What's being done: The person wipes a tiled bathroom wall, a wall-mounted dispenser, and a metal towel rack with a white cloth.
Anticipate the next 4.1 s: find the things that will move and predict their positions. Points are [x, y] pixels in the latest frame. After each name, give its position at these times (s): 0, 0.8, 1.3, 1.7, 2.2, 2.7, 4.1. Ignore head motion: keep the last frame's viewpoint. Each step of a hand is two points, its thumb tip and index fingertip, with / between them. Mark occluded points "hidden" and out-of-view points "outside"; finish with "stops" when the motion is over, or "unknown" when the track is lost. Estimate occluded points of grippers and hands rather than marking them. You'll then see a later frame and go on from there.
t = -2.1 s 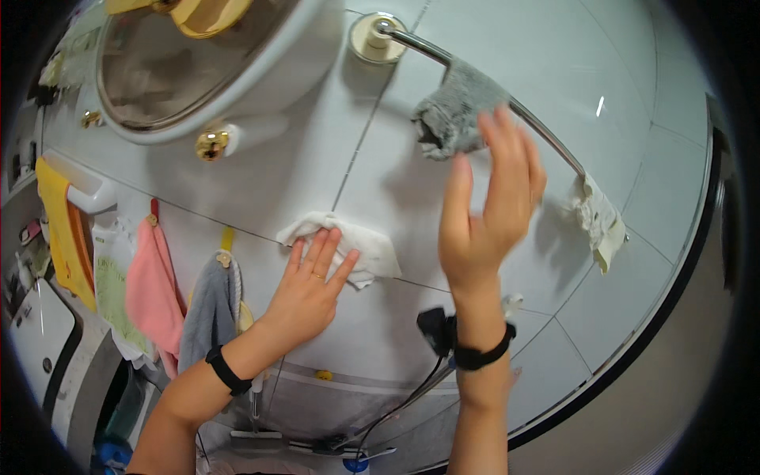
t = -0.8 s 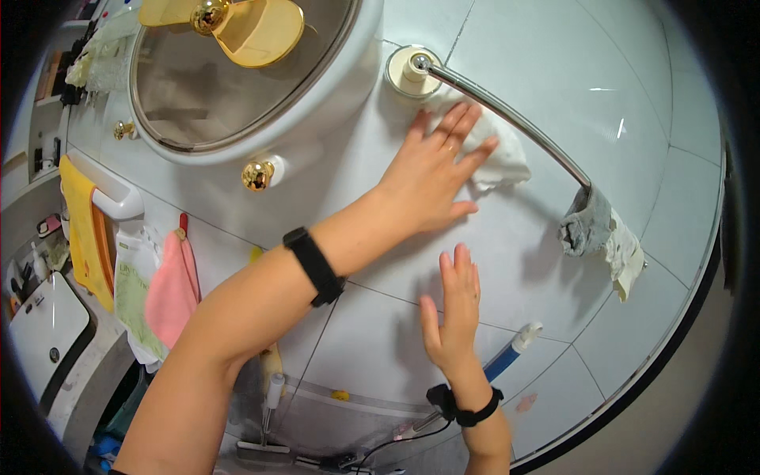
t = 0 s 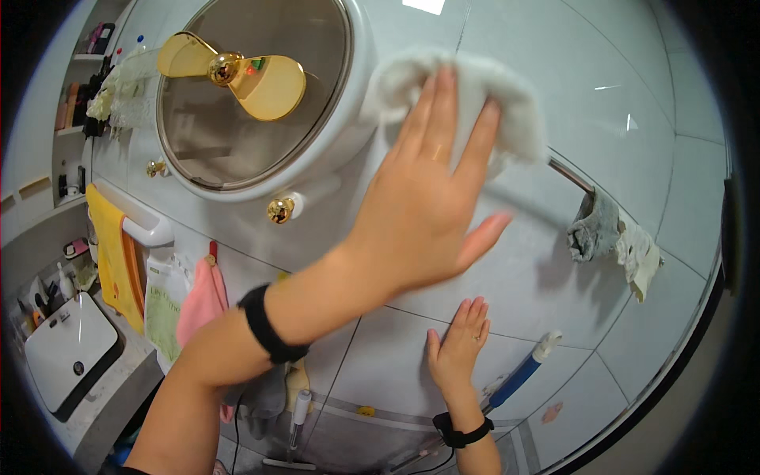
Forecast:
white cleaning cloth: [465, 101] [521, 157] [398, 65] [478, 67] [529, 120] [429, 368] [417, 293]
left hand: [497, 210]/[479, 121] [522, 128]/[476, 130] [486, 96]/[448, 99] [462, 81]/[433, 79] [509, 120]/[491, 117] [418, 371]/[410, 365] [224, 412]/[227, 398]
right hand: [433, 332]/[468, 301] [431, 336]/[468, 300] [433, 336]/[471, 301] [429, 340]/[469, 300] [434, 339]/[472, 300] [439, 366]/[454, 333] [390, 303]/[439, 283]

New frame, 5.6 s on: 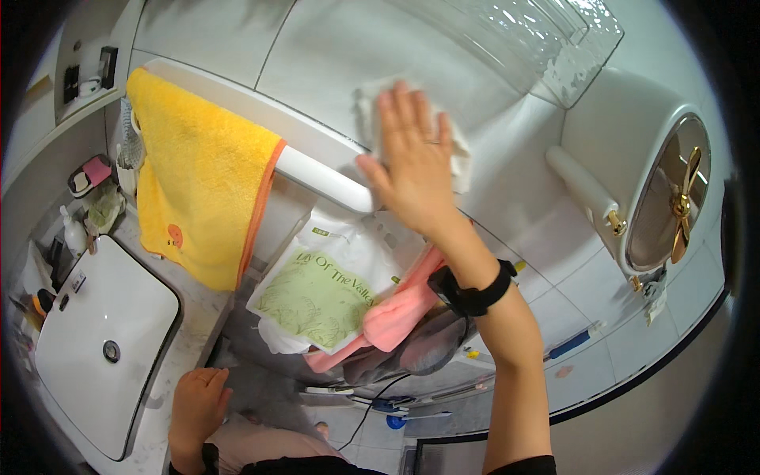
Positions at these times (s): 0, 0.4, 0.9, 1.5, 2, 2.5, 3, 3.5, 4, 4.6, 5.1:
white cleaning cloth: [416, 133] [430, 123] [523, 202] [533, 246] [588, 309] [582, 276] [531, 244] [456, 203] [388, 377] [485, 149] [597, 182]
left hand: [228, 396]/[226, 376] [213, 400]/[212, 379] [229, 398]/[229, 376] [249, 384]/[252, 365] [229, 381]/[230, 364] [238, 378]/[242, 361] [246, 383]/[250, 361] [249, 396]/[254, 374] [378, 376]/[378, 336] [486, 172]/[481, 153] [565, 181]/[591, 176]
right hand: [367, 156]/[394, 95] [423, 133]/[426, 82] [525, 224]/[536, 191] [527, 272]/[538, 244] [599, 301]/[618, 288] [606, 260]/[619, 249] [581, 237]/[591, 224] [474, 238]/[475, 203] [408, 384]/[396, 330] [427, 402]/[430, 380] [436, 412]/[435, 399]

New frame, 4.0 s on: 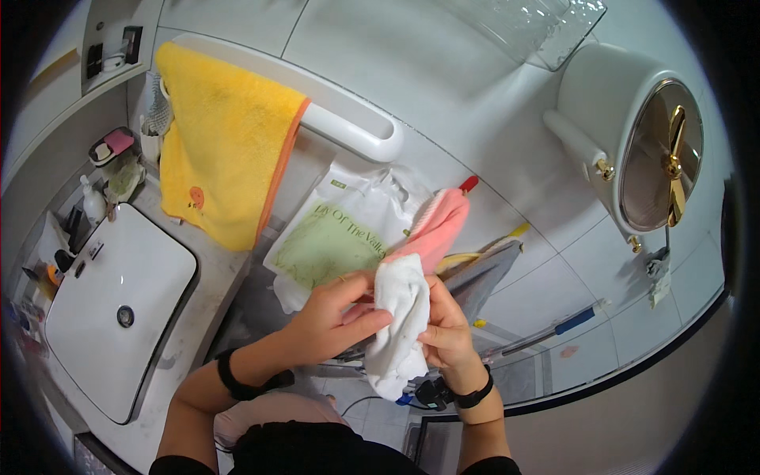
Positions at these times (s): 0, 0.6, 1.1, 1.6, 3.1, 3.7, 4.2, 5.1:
white cleaning cloth: [398, 323] [484, 107] [592, 144] [555, 103] [318, 389] [345, 393] [364, 394] [371, 387]
left hand: [387, 322]/[389, 284] [486, 129]/[481, 111] [561, 142]/[586, 138] [533, 126]/[555, 118] [360, 371]/[366, 365] [365, 405]/[369, 400] [374, 391]/[377, 387] [379, 388]/[380, 384]
right hand: [416, 330]/[406, 277] [434, 362]/[438, 341] [443, 376]/[442, 364] [445, 371]/[442, 358] [320, 355]/[300, 330] [297, 362]/[282, 355] [316, 359]/[301, 352] [310, 367]/[296, 355]

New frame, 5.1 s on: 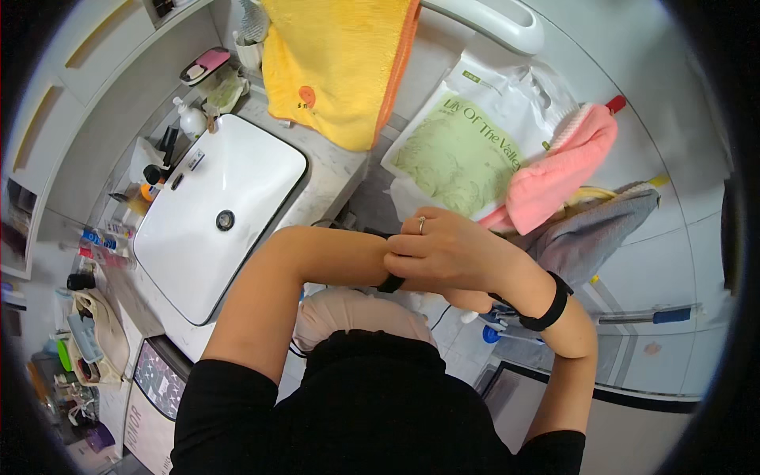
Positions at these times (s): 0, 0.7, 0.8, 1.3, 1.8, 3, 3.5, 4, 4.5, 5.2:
white cleaning cloth: [469, 316] [463, 322] [462, 317] [521, 211] [577, 13] [614, 128] [515, 156] [424, 265] [649, 159] [589, 218]
left hand: [477, 319]/[478, 315] [475, 319]/[475, 315] [475, 315]/[474, 311] [515, 189]/[512, 174] [609, 46]/[598, 26] [612, 158]/[637, 148] [512, 184]/[531, 165] [426, 254]/[428, 248] [626, 212]/[638, 193] [584, 261]/[601, 223]
right hand: [413, 279]/[400, 262] [405, 277]/[404, 266] [409, 268]/[407, 258] [555, 304]/[566, 285] [553, 335]/[564, 321] [578, 335]/[585, 322] [573, 345]/[579, 333] [569, 338]/[574, 326] [577, 340]/[582, 331] [569, 359]/[575, 349]

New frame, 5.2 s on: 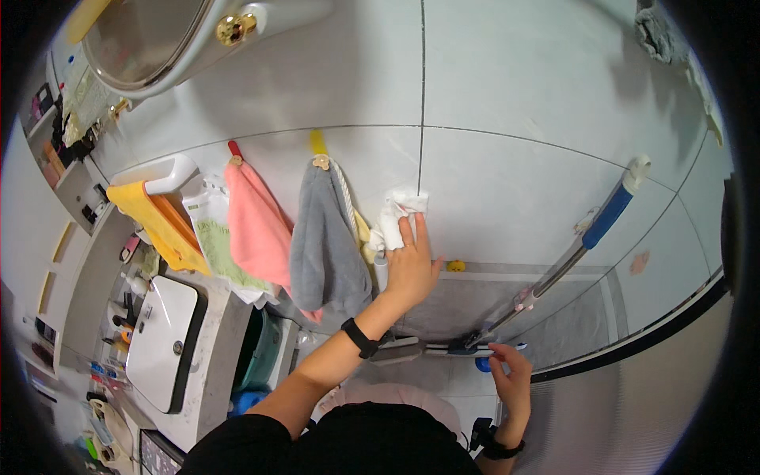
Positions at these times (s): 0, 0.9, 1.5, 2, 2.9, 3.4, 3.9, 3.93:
white cleaning cloth: [399, 216] [442, 195] [438, 198] [446, 182] [526, 89] [486, 68] [389, 92] [389, 87]
left hand: [436, 255]/[412, 210] [468, 245]/[468, 197] [455, 245]/[461, 233] [411, 238]/[415, 226] [307, 247]/[307, 229] [337, 177]/[331, 154] [330, 174]/[327, 157] [329, 175]/[327, 158]
right hand: [493, 359]/[493, 345] [495, 331]/[493, 313] [448, 238]/[439, 213] [443, 213]/[438, 177] [491, 112]/[497, 74] [458, 104]/[453, 61] [357, 153]/[334, 111] [357, 153]/[333, 112]

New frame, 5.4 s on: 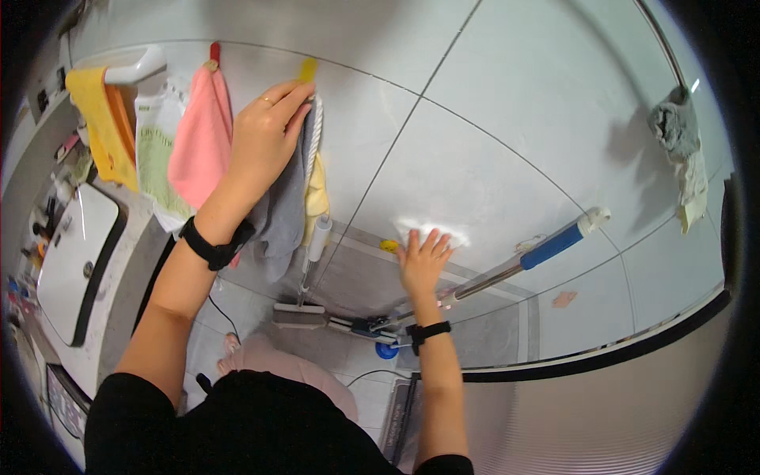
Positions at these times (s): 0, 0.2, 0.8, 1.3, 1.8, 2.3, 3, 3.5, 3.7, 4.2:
white cleaning cloth: [431, 234] [416, 258] [391, 168] [353, 258] [376, 240] [400, 265] [350, 253] [341, 260] [394, 276] [387, 271]
left hand: [305, 105]/[310, 85] [293, 139]/[300, 94] [242, 315]/[248, 281] [220, 314]/[223, 281] [209, 302]/[213, 272] [214, 342]/[207, 314] [256, 388]/[241, 362] [253, 414]/[236, 391] [262, 387]/[251, 360] [267, 382]/[256, 357]
right hand: [398, 248]/[414, 229] [386, 272]/[403, 251] [356, 189]/[366, 159] [342, 276]/[338, 263] [351, 254]/[355, 235] [385, 280]/[391, 264] [350, 278]/[342, 256] [350, 281]/[338, 266] [391, 296]/[384, 279] [385, 296]/[378, 276]

